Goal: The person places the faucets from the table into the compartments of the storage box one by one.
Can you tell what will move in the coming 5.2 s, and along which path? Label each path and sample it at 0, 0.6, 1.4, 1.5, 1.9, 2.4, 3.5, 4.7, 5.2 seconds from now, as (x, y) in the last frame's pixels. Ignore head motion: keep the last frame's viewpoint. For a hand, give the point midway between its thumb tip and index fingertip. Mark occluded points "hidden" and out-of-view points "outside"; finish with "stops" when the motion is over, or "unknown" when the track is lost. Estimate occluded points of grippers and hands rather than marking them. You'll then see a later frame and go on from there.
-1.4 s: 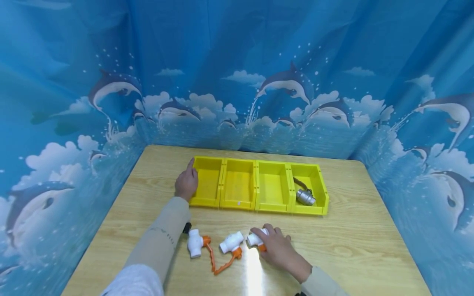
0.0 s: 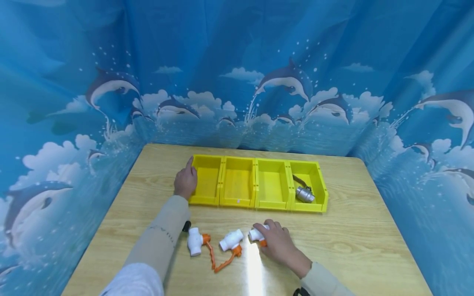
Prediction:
white faucet with orange handle: (258, 234) (259, 235) (261, 233) (261, 233) (262, 234) (262, 233) (260, 232) (261, 232) (268, 221)
right hand: (257, 238) (257, 237) (266, 223) (264, 223) (261, 226) (260, 226) (258, 234) (258, 234) (265, 222)

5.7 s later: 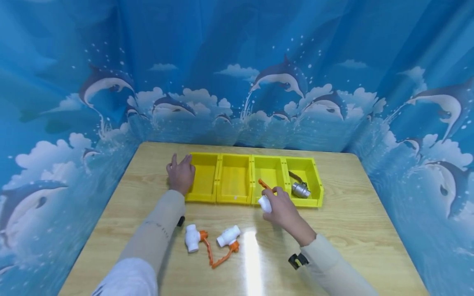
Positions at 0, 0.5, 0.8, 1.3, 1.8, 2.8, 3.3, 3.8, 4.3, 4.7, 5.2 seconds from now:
white faucet with orange handle: (267, 204) (268, 195) (269, 190) (267, 184) (266, 181) (264, 184) stops
right hand: (263, 205) (264, 196) (265, 191) (264, 184) (263, 181) (261, 185) stops

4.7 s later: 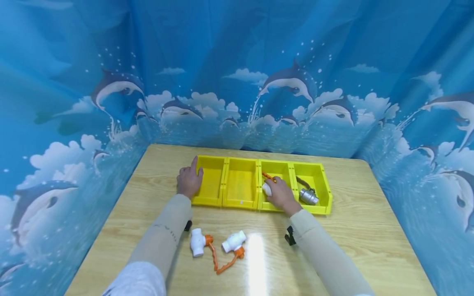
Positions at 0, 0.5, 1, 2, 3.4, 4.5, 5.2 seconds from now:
right hand: (265, 189) (265, 189) (266, 188) (277, 185) (319, 177) (326, 173) (325, 175)

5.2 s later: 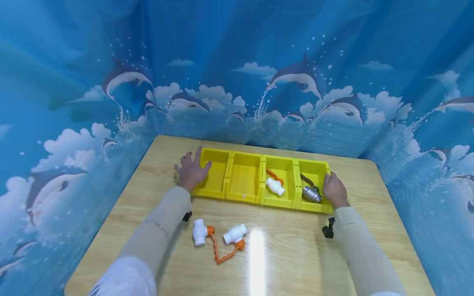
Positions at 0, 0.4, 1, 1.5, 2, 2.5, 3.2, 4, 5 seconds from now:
left hand: (205, 154) (215, 159) (243, 224) (238, 228) (232, 220) (240, 241) (240, 251) (243, 248) (246, 244)

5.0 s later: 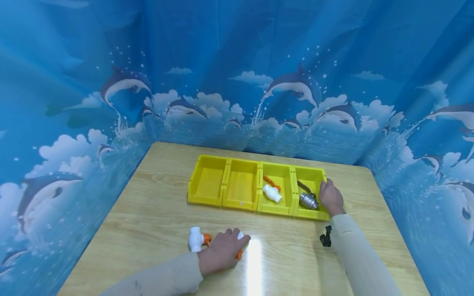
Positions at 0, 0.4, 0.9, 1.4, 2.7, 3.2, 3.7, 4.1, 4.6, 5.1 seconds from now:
white faucet with orange handle: (238, 244) (244, 250) (249, 251) (248, 252) (243, 249) (241, 241) (243, 244) stops
left hand: (243, 251) (247, 252) (256, 257) (255, 258) (248, 269) (247, 268) (253, 259) (259, 249) (254, 247) (247, 245)

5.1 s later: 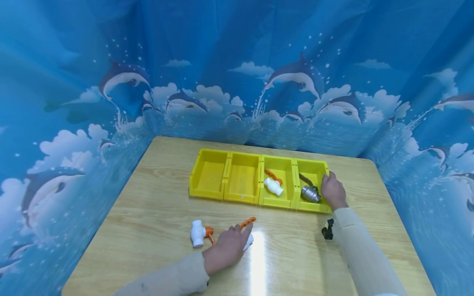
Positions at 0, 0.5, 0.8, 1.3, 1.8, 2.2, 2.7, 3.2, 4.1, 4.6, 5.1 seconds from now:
white faucet with orange handle: (247, 238) (248, 240) (249, 239) (248, 240) (250, 236) (253, 228) (251, 217) (247, 207) (245, 190) (244, 180) (244, 176)
left hand: (248, 239) (246, 241) (250, 242) (245, 241) (250, 239) (256, 230) (254, 217) (249, 202) (247, 181) (247, 176) (246, 170)

